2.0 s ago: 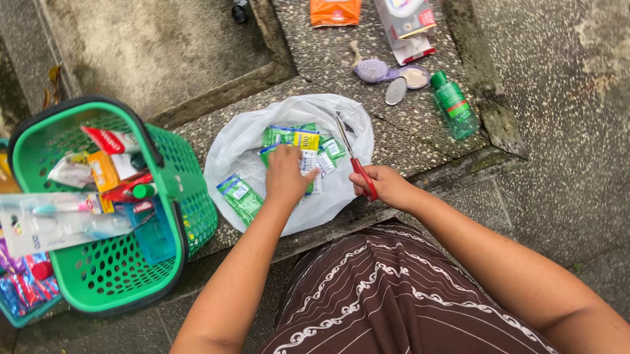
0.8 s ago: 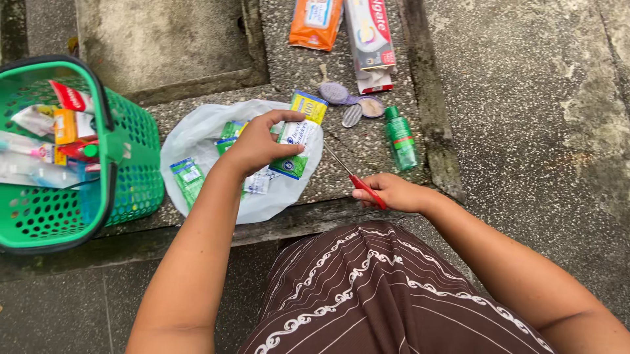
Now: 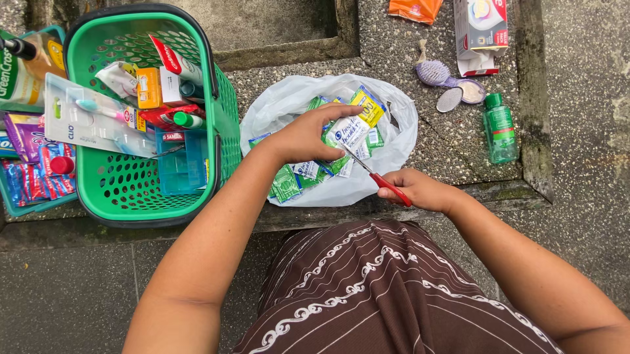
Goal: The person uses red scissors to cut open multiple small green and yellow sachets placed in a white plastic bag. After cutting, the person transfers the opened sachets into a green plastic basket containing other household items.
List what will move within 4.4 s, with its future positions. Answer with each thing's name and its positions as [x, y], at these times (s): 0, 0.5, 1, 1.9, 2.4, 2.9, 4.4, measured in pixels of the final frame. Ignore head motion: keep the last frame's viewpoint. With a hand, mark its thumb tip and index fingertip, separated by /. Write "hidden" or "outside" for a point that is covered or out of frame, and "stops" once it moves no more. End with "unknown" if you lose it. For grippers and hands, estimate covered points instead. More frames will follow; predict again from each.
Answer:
red-handled scissors: [375, 176] [372, 159] [368, 157] [391, 156] [382, 150] [377, 147] [371, 140]
green and yellow shampoo sachet: [352, 128] [354, 118] [352, 121] [331, 110] [339, 106] [345, 111] [323, 110]
left hand: [340, 158]/[361, 111] [345, 149]/[366, 100] [343, 151]/[361, 102] [330, 120]/[330, 107] [339, 117]/[340, 93] [342, 124]/[345, 92] [293, 128]/[296, 108]
right hand: [380, 194]/[392, 200] [378, 180]/[381, 185] [377, 172]/[381, 178] [397, 169]/[409, 179] [385, 160]/[396, 174] [383, 158]/[395, 170] [375, 154]/[386, 168]

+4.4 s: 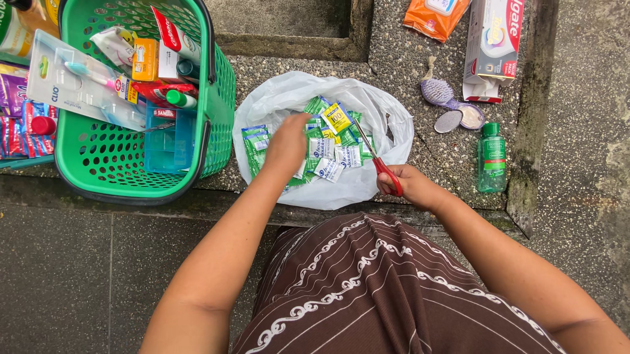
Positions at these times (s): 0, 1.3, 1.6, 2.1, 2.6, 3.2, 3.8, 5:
red-handled scissors: [378, 160] [376, 164] [386, 175] [377, 171] [375, 170] [371, 167] [389, 176] [376, 168]
green and yellow shampoo sachet: hidden [324, 131] [338, 112] [354, 124] [355, 125] [364, 131] [334, 123] [349, 126]
left hand: [301, 132]/[308, 112] [324, 136]/[312, 121] [324, 131]/[329, 115] [340, 146]/[352, 117] [342, 147]/[356, 113] [348, 159]/[361, 126] [325, 130]/[331, 115] [349, 146]/[355, 114]
right hand: [379, 175]/[387, 191] [378, 183]/[387, 193] [389, 190]/[401, 199] [382, 190]/[388, 195] [379, 190]/[385, 195] [375, 188]/[384, 194] [391, 193]/[396, 198] [378, 187]/[387, 194]

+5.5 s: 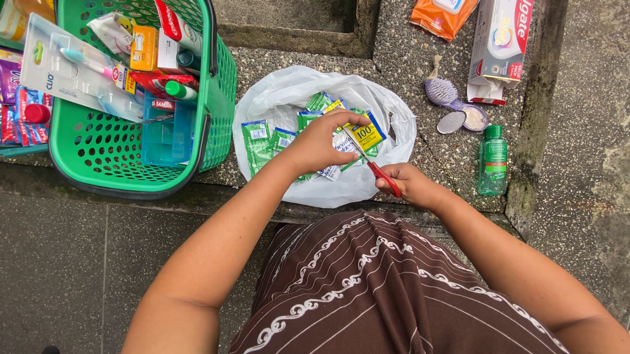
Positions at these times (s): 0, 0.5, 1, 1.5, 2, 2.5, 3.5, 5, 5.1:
red-handled scissors: [372, 164] [382, 166] [381, 168] [444, 107] [421, 128] [387, 176] [381, 170] [391, 175] [391, 174]
green and yellow shampoo sachet: [357, 136] [344, 130] [344, 130] hidden hidden hidden hidden hidden hidden
green and yellow shampoo sachet: [257, 145] [257, 145] [266, 143] [376, 131] [363, 128] [363, 119] [369, 122] [337, 121] [339, 122]
left hand: [355, 159]/[366, 125] [276, 135]/[271, 114] [268, 135]/[261, 124] [349, 170]/[358, 159] [353, 142]/[352, 133] [348, 146]/[356, 116] [355, 151]/[367, 114] [329, 130]/[325, 116] [330, 132]/[331, 116]
right hand: [376, 183]/[387, 193] [384, 183]/[394, 195] [379, 181]/[388, 191] [387, 130]/[401, 115] [384, 155]/[386, 143] [392, 191]/[399, 200] [386, 188]/[393, 196] [395, 193]/[400, 197] [394, 192]/[401, 197]

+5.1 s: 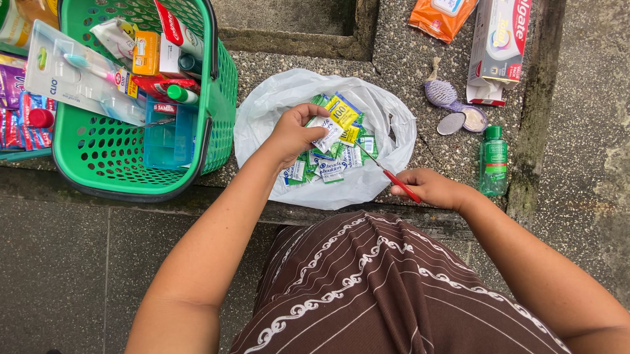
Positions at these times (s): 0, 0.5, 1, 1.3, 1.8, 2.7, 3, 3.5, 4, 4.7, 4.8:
red-handled scissors: [388, 174] [381, 171] [380, 169] [374, 164] [373, 163] [370, 168] [364, 170] [398, 160] [394, 158] [386, 153] [385, 153]
green and yellow shampoo sachet: [334, 123] [342, 119] [344, 113] [354, 120] [353, 119] [353, 139] [354, 142] [336, 133] hidden hidden hidden
small stack of cut sachet pieces: hidden hidden hidden hidden hidden hidden hidden [310, 138] [290, 148] [258, 128] [230, 126]
left hand: [326, 133]/[326, 117] [339, 131]/[339, 114] [341, 134]/[349, 98] [347, 144]/[357, 105] [347, 143]/[356, 104] [341, 152]/[359, 124] [335, 162]/[352, 134] [312, 142]/[304, 130] [282, 144]/[277, 132] [238, 145]/[227, 126] [215, 149]/[202, 122]
right hand: [391, 192]/[398, 197] [385, 187]/[394, 196] [387, 185]/[392, 195] [380, 180]/[388, 189] [379, 179]/[390, 191] [374, 187]/[384, 195] [370, 191]/[378, 195] [406, 173]/[419, 171] [331, 145]/[327, 137] [302, 121]/[304, 111] [266, 124]/[267, 114]

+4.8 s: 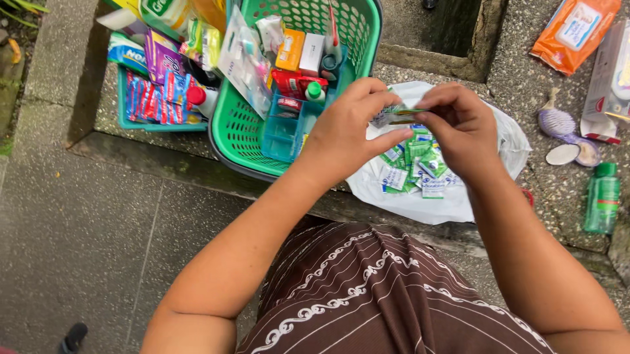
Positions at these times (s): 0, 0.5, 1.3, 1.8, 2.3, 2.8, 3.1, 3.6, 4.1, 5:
small stack of cut sachet pieces: [400, 116] [327, 99] [365, 110] [356, 103] [337, 105] [339, 147] [343, 146] hidden hidden hidden
left hand: [399, 134]/[391, 108] [321, 104]/[317, 74] [340, 135]/[341, 132] [322, 145]/[327, 139] [318, 164]/[314, 160] [319, 152]/[320, 152] [320, 149]/[327, 149] [314, 139]/[322, 132] [307, 145]/[322, 148] [424, 119]/[441, 104]
right hand: [421, 119]/[428, 109] [336, 109]/[335, 81] [376, 116]/[378, 103] [362, 106]/[367, 94] [344, 103]/[335, 83] [336, 131]/[328, 124] [338, 137]/[330, 131] [345, 144]/[339, 134] [345, 132]/[334, 136] [426, 153]/[438, 119]

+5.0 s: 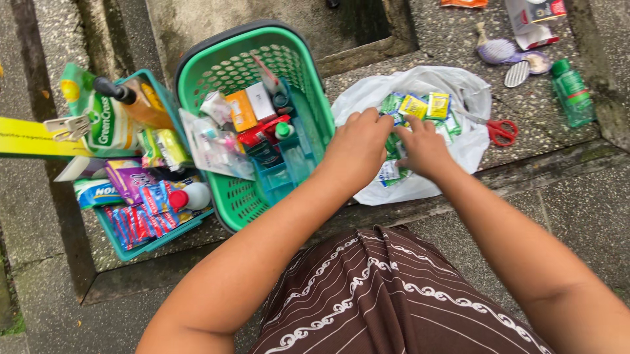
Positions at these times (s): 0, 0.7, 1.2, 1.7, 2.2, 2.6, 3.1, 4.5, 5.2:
bunch of green cut sachet pieces: hidden [439, 124] [449, 114] [386, 99] [320, 140] [295, 161] hidden hidden hidden
yellow cut sachet piece: hidden hidden hidden [446, 119] [446, 119] [446, 119] [446, 119] [423, 114] [381, 159]
left hand: [377, 149]/[384, 130] [406, 139]/[399, 110] [406, 121]/[403, 113] [374, 107]/[368, 101] [312, 178]/[314, 169] [309, 210]/[309, 199] [305, 206]/[314, 194] [384, 148]/[384, 141] [364, 145]/[365, 135]
right hand: [402, 163]/[396, 130] [437, 128]/[448, 108] [454, 107]/[468, 93] [382, 102]/[396, 81] [310, 144]/[309, 125] [297, 167]/[293, 148] [304, 162]/[297, 158] [431, 118]/[436, 106] [388, 159]/[392, 150]

